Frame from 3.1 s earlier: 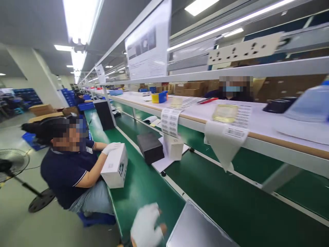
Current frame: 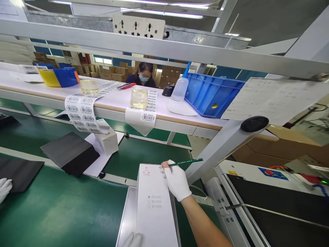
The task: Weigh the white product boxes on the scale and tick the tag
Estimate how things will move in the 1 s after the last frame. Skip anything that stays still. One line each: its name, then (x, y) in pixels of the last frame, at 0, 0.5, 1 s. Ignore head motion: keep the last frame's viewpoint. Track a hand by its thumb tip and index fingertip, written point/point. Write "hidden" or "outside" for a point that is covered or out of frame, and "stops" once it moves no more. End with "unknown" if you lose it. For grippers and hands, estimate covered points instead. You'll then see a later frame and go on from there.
green pencil: (184, 163) (181, 161) (192, 173)
right hand: (164, 161)/(162, 167) (163, 160)/(162, 168) (172, 154)/(167, 152)

